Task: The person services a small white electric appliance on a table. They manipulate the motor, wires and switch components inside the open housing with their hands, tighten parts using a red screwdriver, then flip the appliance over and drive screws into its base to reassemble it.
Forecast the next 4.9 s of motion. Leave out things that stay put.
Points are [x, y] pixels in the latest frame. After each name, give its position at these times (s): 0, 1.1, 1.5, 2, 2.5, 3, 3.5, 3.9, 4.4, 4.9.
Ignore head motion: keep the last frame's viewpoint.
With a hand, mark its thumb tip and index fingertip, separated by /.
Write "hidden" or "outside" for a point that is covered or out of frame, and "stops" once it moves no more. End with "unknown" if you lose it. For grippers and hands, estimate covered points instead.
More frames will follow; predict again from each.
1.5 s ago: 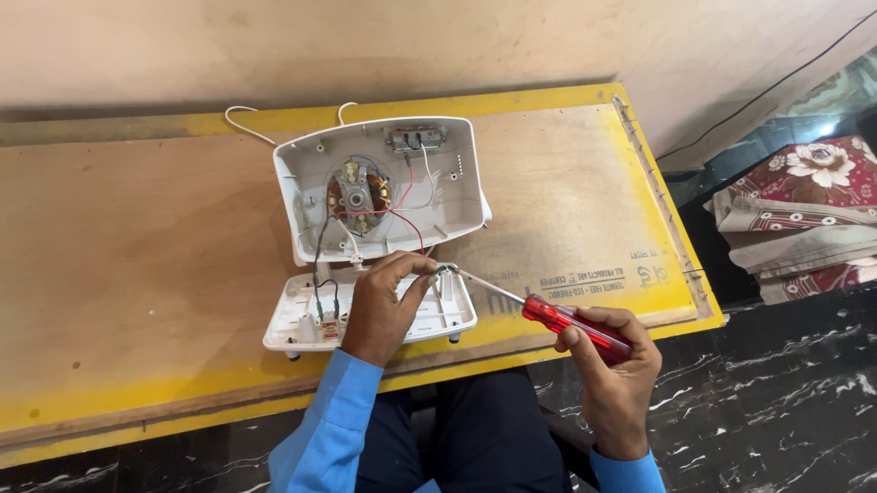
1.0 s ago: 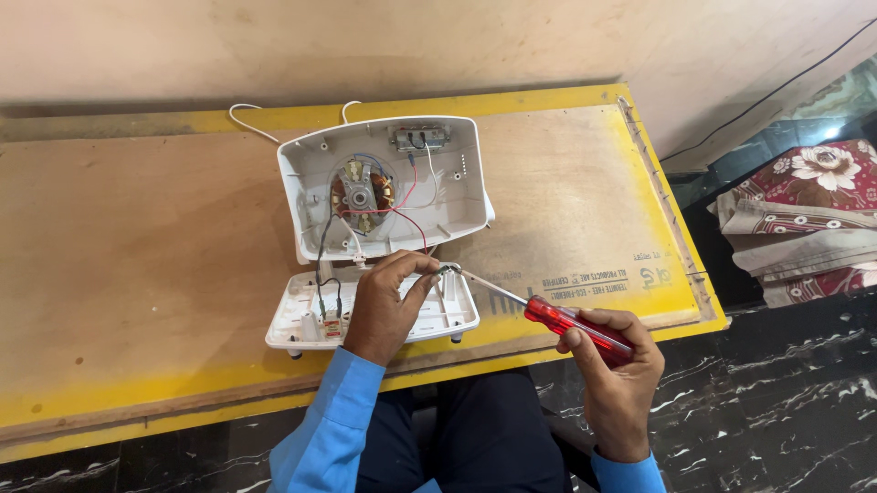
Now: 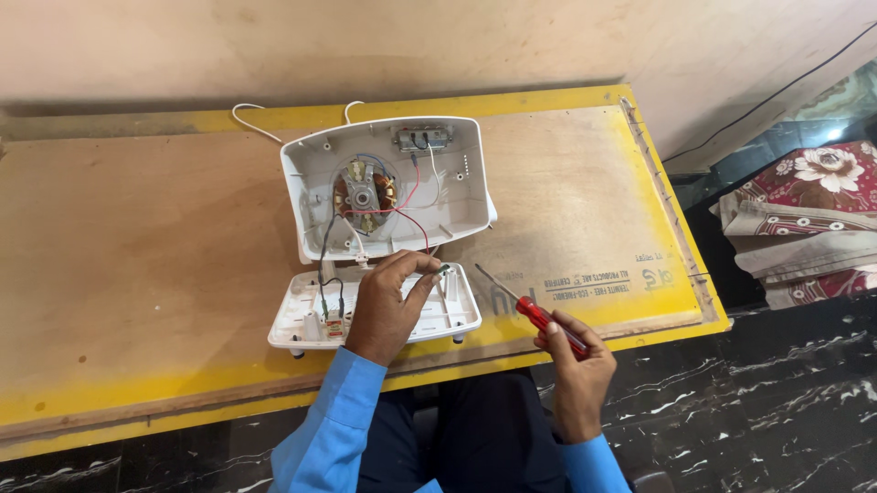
red-handled screwdriver: [530, 310] [502, 285] [495, 280] stops
dark red wire with green connector: [422, 229] [421, 228] [422, 227] [421, 222] [446, 216] stops
left hand: [436, 278]/[434, 268] [438, 277]/[434, 266] [442, 267]/[436, 255] [450, 259]/[445, 244] [409, 163]/[407, 152] [425, 129]/[411, 125] [429, 134]/[414, 145] stops
right hand: [552, 326]/[555, 311] [524, 294]/[529, 282] [442, 267]/[445, 248] [452, 249]/[456, 241] [480, 179]/[492, 162] [485, 163]/[487, 156] [478, 171]/[481, 166] [477, 168]/[478, 163] stops

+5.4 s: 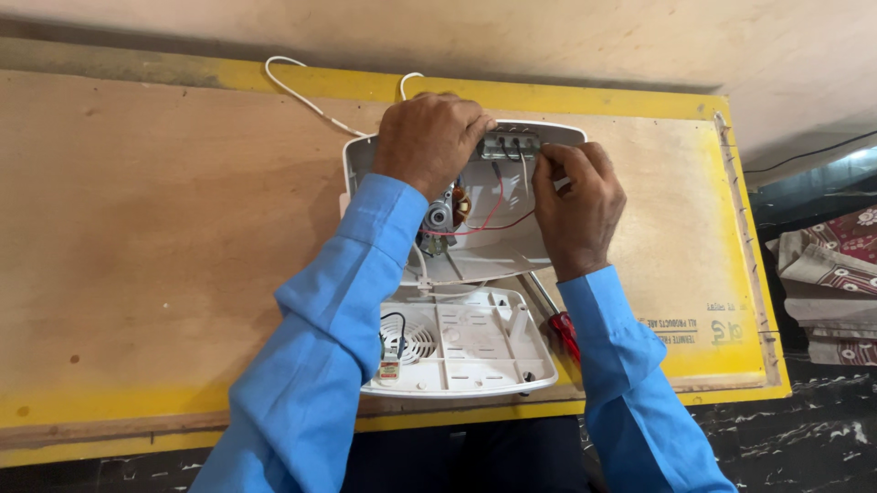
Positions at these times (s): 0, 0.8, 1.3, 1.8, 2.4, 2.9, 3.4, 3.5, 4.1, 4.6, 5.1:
red-handled screwdriver: [556, 318] [556, 318] [556, 318] [552, 312] [573, 308] [591, 303] [534, 264] [526, 262] [511, 266] [504, 266] [500, 268]
dark red wire with green connector: [514, 223] [514, 224] [517, 226] [542, 232] stops
left hand: [495, 123]/[472, 127] [494, 120]/[473, 126] [488, 120]/[472, 125] [407, 145]/[413, 133] [419, 220]/[404, 170] [422, 217]/[417, 189] [430, 214]/[424, 190] [431, 212]/[425, 187] [433, 213]/[427, 188] [437, 211]/[429, 186] [442, 211]/[432, 187]
right hand: [539, 155]/[545, 150] [532, 152]/[534, 149] [531, 154]/[538, 137] [552, 321]/[568, 298] [561, 322]/[572, 303] [590, 314]/[612, 292] [531, 265]/[561, 240] [523, 261]/[552, 238] [507, 263]/[534, 238] [498, 262]/[528, 238] [494, 270]/[531, 252]

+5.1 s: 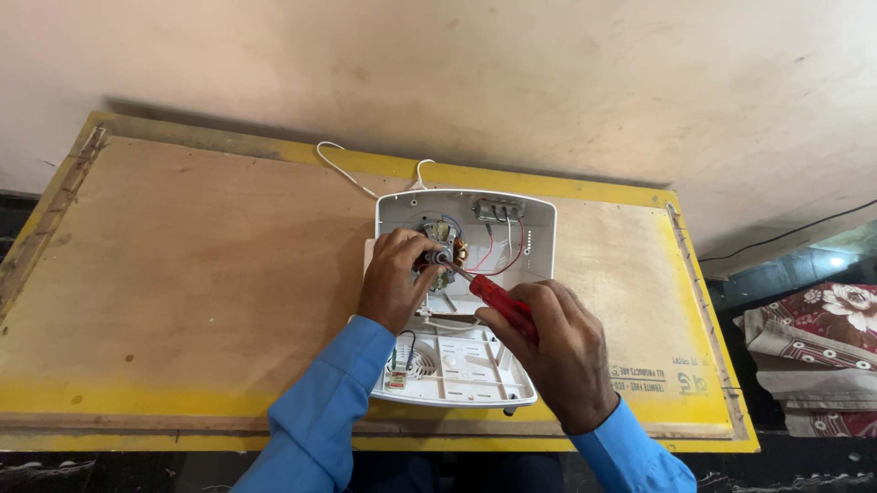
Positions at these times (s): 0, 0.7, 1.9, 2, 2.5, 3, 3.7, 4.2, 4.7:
red-handled screwdriver: [489, 290] [487, 286] [482, 274] [482, 274] [472, 287] [479, 286] [530, 306] [506, 300] [488, 305]
left hand: [443, 271]/[437, 249] [443, 270]/[438, 250] [444, 270]/[440, 251] [445, 271]/[441, 251] [446, 270]/[441, 251] [445, 269]/[438, 248] [413, 283]/[407, 246] [396, 287]/[390, 254] [382, 289]/[378, 265]
right hand: [486, 315]/[517, 300] [492, 307]/[511, 293] [489, 296]/[502, 263] [487, 299]/[504, 263] [486, 320]/[476, 278] [492, 315]/[480, 280] [547, 331]/[556, 303] [509, 326]/[518, 297] [487, 330]/[497, 302]

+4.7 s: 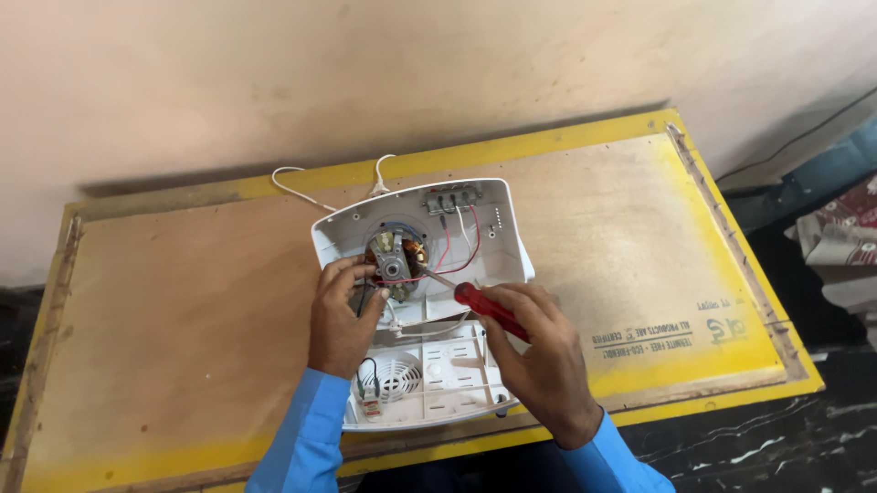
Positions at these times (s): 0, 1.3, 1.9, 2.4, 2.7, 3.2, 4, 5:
red-handled screwdriver: [473, 297] [475, 303] [491, 320] [488, 331] [501, 331] [574, 325] [557, 338] [541, 331]
left hand: [384, 295]/[374, 272] [374, 290]/[367, 260] [376, 290]/[374, 264] [378, 307]/[375, 282] [376, 310]/[372, 284] [369, 315]/[363, 289] [366, 320]/[361, 297] [369, 312]/[361, 290]
right hand: [486, 319]/[489, 288] [488, 324]/[490, 295] [508, 340]/[510, 313] [508, 347]/[507, 321] [520, 345]/[521, 319] [604, 348]/[611, 321] [570, 364]/[581, 346] [544, 326]/[542, 307]

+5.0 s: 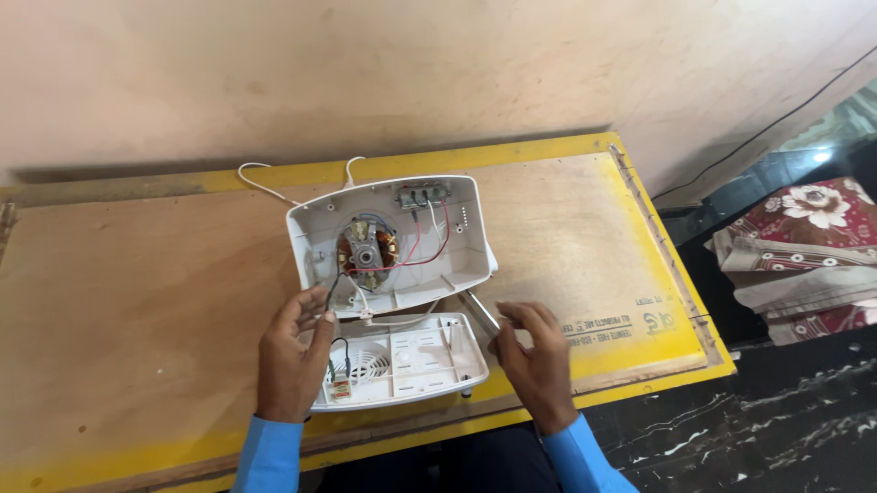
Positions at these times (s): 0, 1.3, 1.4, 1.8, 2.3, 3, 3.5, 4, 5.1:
red-handled screwdriver: [499, 330] hidden hidden hidden hidden hidden hidden hidden [545, 337]
bright red wire with blue connector: [414, 246] [407, 258] [406, 259] [408, 262] [409, 263] [417, 261] [409, 291] [369, 295] [366, 304]
left hand: [331, 313]/[323, 291] [371, 189]/[366, 190] [373, 189]/[366, 190] [376, 187]/[369, 192] [373, 187]/[372, 190] [375, 187]/[372, 191] [399, 246]/[396, 227] [429, 307]/[432, 288] [423, 320]/[421, 307]
right hand: [502, 325]/[500, 307] [413, 228]/[425, 228] [412, 226]/[428, 230] [415, 219]/[429, 226] [421, 219]/[431, 226] [430, 241]/[436, 239] [441, 284]/[443, 279] [445, 309]/[438, 296] [545, 349]/[545, 335]

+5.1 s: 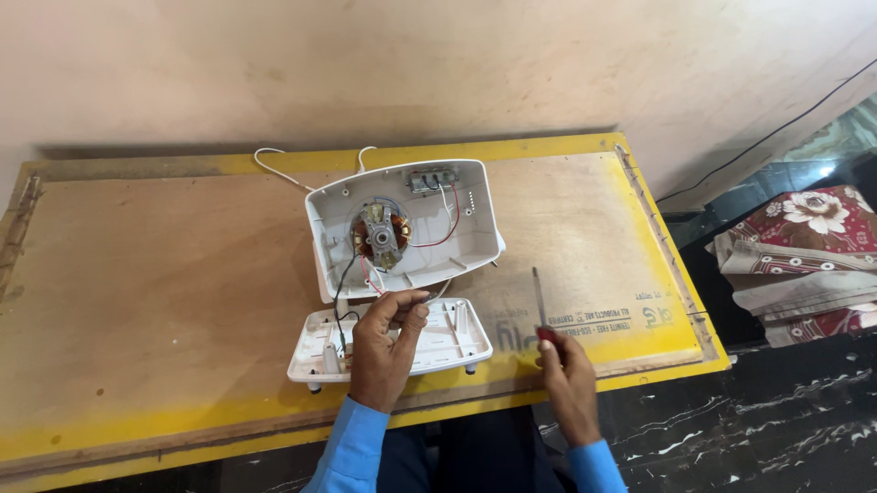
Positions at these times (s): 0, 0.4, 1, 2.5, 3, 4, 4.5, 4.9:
red-handled screwdriver: [545, 333] [550, 342] [521, 347] [527, 344] [519, 345] [550, 330] [532, 332] [526, 322]
bright red wire with blue connector: [375, 285] [372, 287] [370, 288] [372, 289] [370, 287] [372, 286] [365, 273] [364, 271]
left hand: [427, 308]/[426, 296] [421, 309]/[422, 300] [414, 307]/[417, 299] [419, 308]/[421, 300] [417, 308]/[420, 301] [416, 307]/[418, 300] [415, 296]/[418, 291] [420, 292]/[419, 287]
right hand: [545, 344]/[545, 331] [558, 368]/[562, 336] [546, 369]/[554, 343] [550, 364]/[557, 341] [544, 367]/[549, 343] [572, 357]/[577, 333] [542, 355]/[549, 338] [530, 345]/[539, 330]

